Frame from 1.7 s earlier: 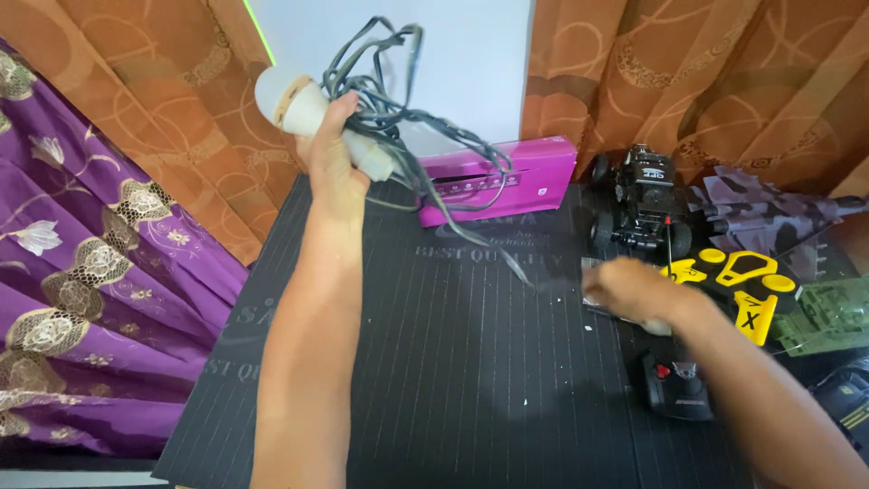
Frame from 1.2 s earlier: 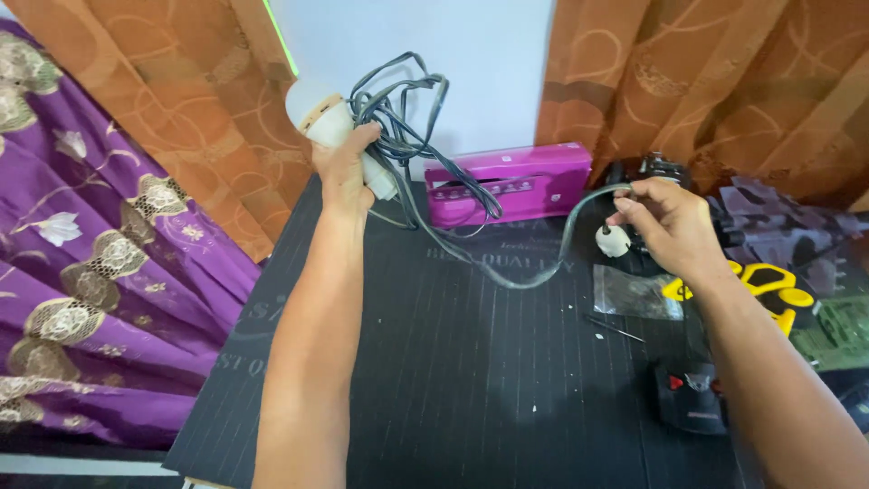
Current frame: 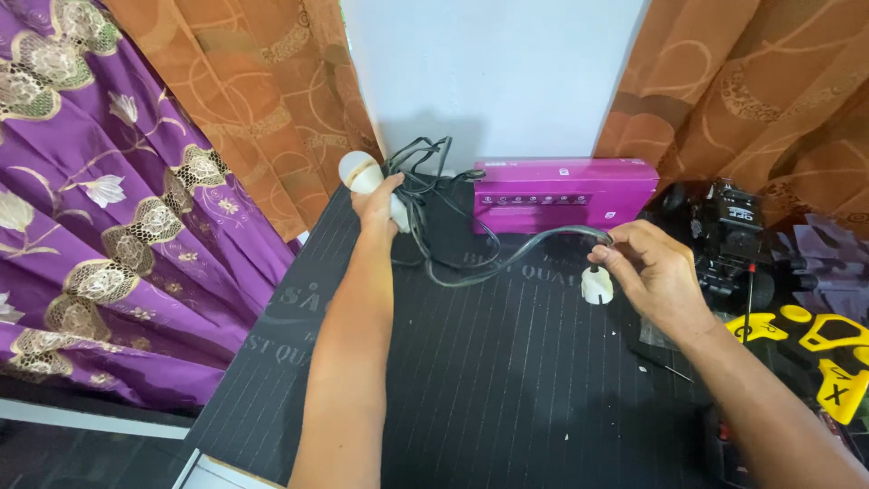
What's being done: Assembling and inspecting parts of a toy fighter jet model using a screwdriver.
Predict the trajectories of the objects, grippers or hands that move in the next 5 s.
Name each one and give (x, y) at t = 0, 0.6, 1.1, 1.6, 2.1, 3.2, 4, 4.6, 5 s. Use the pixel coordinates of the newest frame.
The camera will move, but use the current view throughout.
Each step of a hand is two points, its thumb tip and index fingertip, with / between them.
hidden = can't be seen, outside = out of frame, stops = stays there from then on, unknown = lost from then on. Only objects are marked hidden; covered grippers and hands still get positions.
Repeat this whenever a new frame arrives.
white light bulb with dark cord and plug: (396, 204) (402, 219) (398, 232) (399, 232) (401, 205) (393, 226) (410, 214) (403, 227) (405, 230)
left hand: (400, 176)/(372, 171) (389, 184)/(355, 211) (385, 197)/(375, 197) (552, 289)/(544, 240) (438, 209)/(442, 202) (360, 192)/(355, 182) (405, 188)/(389, 157) (373, 149)/(368, 132) (373, 175)/(360, 166)
right hand: (600, 252)/(603, 243) (594, 233)/(601, 231) (592, 221)/(597, 227) (575, 213)/(578, 225) (595, 272)/(599, 263) (580, 302)/(589, 295) (624, 315)/(631, 308) stops

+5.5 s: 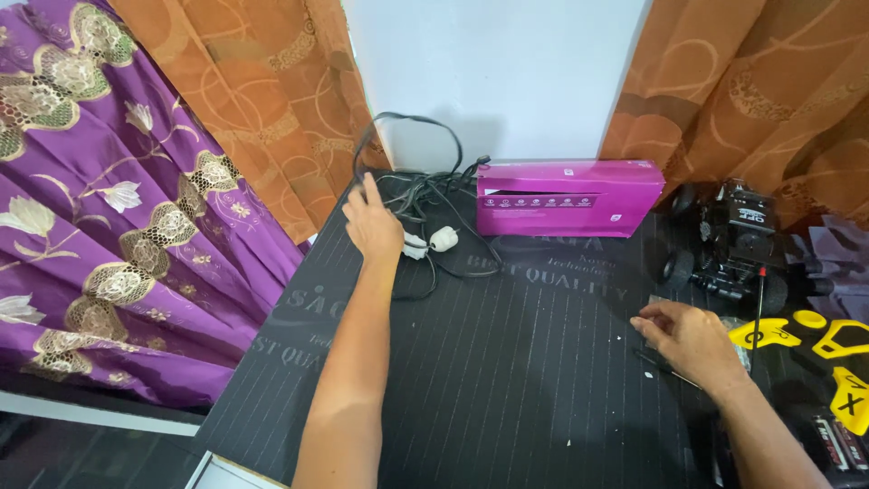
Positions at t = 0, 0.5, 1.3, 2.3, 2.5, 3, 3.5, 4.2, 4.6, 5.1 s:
white light bulb with dark cord and plug: (410, 234) (426, 212) stops
left hand: (386, 212)/(368, 174) (425, 272)/(411, 200) (443, 245)/(419, 177) (547, 259)/(543, 205) (544, 257)/(543, 203) (549, 281)/(546, 240) (555, 281)/(547, 249) (554, 281)/(548, 252) stops
right hand: (637, 325)/(648, 320) (638, 325)/(650, 320) (642, 324)/(653, 317) (640, 324)/(650, 317) (639, 325)/(649, 318) (638, 321)/(650, 315) (723, 299)/(730, 293) outside outside outside

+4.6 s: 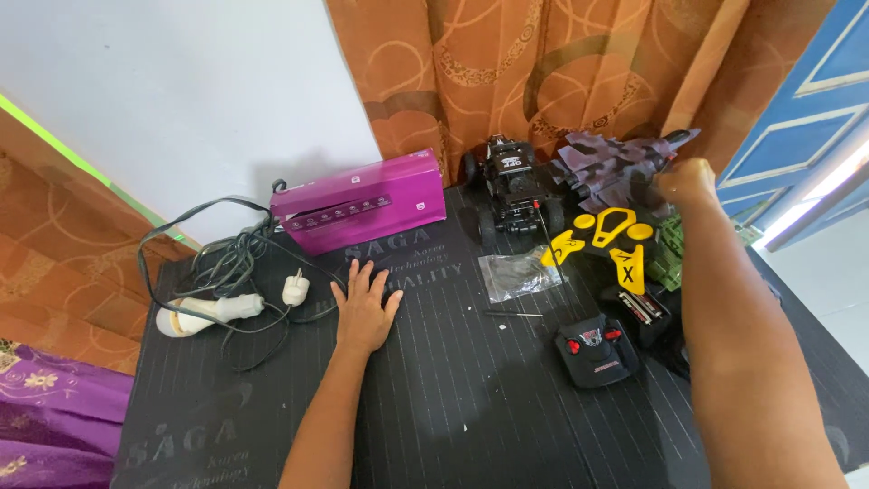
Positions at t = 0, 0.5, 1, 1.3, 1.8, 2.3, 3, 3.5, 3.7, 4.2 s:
purple camouflage toy fighter jet: (615, 167) (615, 167) (615, 167) (613, 163) (612, 158) (612, 172) (609, 172) (610, 175) (610, 175) (615, 149)
right hand: (655, 177)/(668, 177) (649, 185)/(669, 181) (645, 163)/(651, 176) (646, 161)/(656, 176) (648, 170)/(659, 161) (650, 199)/(645, 201) (627, 187)/(668, 163) (642, 191)/(662, 174) (638, 193)/(662, 173) (650, 164)/(669, 139)

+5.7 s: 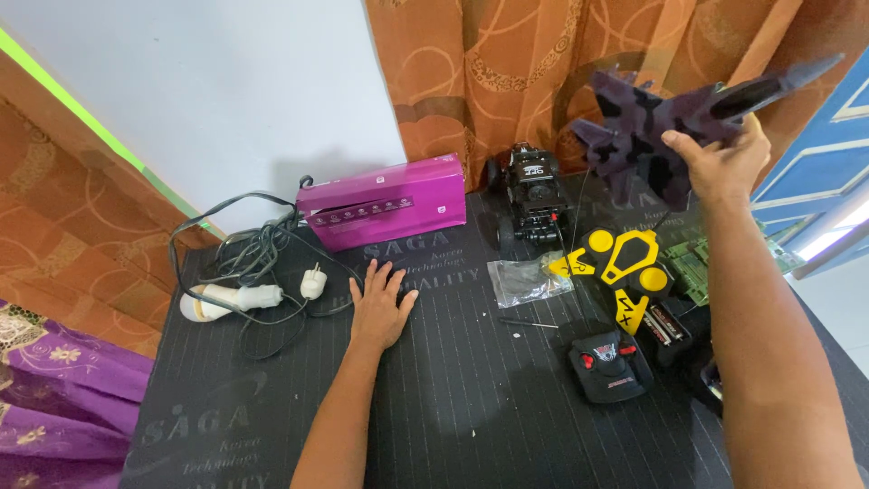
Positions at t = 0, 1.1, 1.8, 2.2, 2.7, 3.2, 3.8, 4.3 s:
purple camouflage toy fighter jet: (659, 133) (729, 40) (523, 178) (480, 196) (394, 221) (375, 238) stops
yellow and black remote control: (622, 266) (622, 266) (622, 266) (622, 266) (606, 272) (612, 271) (555, 275) (555, 275)
left hand: (415, 294)/(401, 271) (408, 290)/(397, 268) (478, 259)/(455, 211) (466, 263)/(450, 242) (395, 280)/(384, 267) (384, 293)/(377, 278) stops
right hand: (669, 138)/(706, 114) (769, 45)/(817, 20) (545, 171)/(549, 136) (553, 197)/(566, 103) (711, 138)/(734, 133) (747, 197)/(768, 199) (502, 205)/(532, 148) (521, 189)/(540, 155)

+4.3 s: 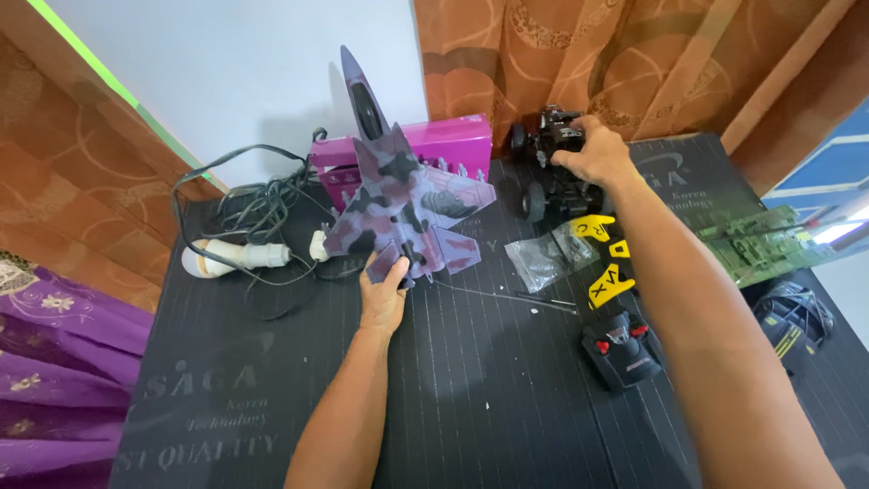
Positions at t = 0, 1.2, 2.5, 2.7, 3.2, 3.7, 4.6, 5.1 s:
purple camouflage toy fighter jet: (402, 201) (403, 197) (412, 201) (425, 207) (444, 204) (458, 198) (428, 194) (413, 183)
black toy off-road truck: (559, 163) (654, 161) stops
left hand: (405, 262)/(395, 242) (407, 262)/(400, 248) (398, 261)/(407, 242) (402, 264)/(417, 249) (409, 263)/(436, 257) (408, 255)/(428, 244) (435, 275)/(425, 247) (391, 257)/(401, 239)
right hand: (555, 159)/(577, 123) (699, 176)/(683, 128) (471, 216)/(455, 194) (463, 220)/(445, 208) (456, 241)/(439, 218) (454, 244)/(452, 223) (442, 234)/(457, 193) (466, 216)/(477, 183)

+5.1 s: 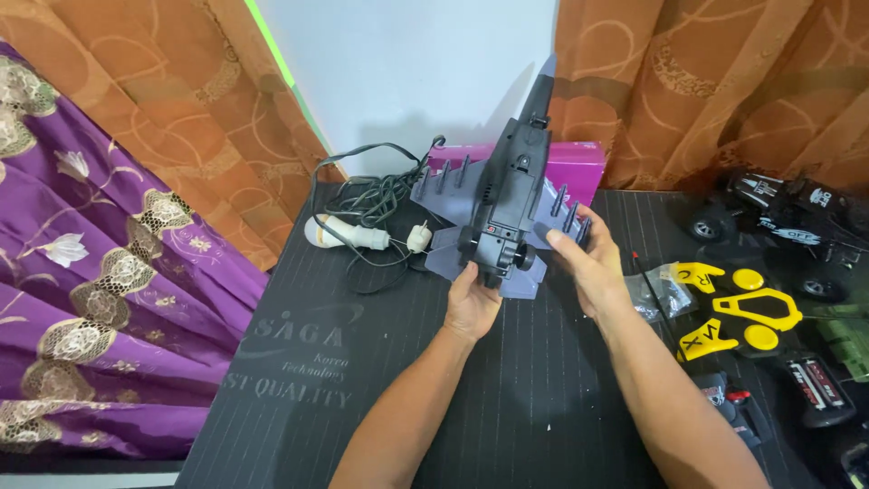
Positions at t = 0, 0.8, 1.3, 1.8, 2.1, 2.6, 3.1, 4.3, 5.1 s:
purple camouflage toy fighter jet: (508, 197) (525, 192) (523, 209) (486, 233) (490, 247) (511, 251) stops
small black-handled screwdriver: (629, 333) (629, 333) (629, 333) (629, 333) (629, 333) (592, 320) (556, 227) (517, 228) (512, 223)
left hand: (472, 262)/(485, 247) (486, 265)/(491, 241) (446, 249)/(394, 233) (462, 259)/(467, 249) (466, 263)/(469, 253) (483, 273)/(484, 260) (485, 276)/(488, 264) stops
right hand: (555, 236)/(571, 207) (580, 226)/(582, 212) (587, 226)/(588, 211) (554, 245)/(548, 230) (617, 282)/(611, 282) (603, 335)/(591, 314) (600, 237)/(597, 228) (555, 237)/(552, 230) (553, 238)/(548, 227)

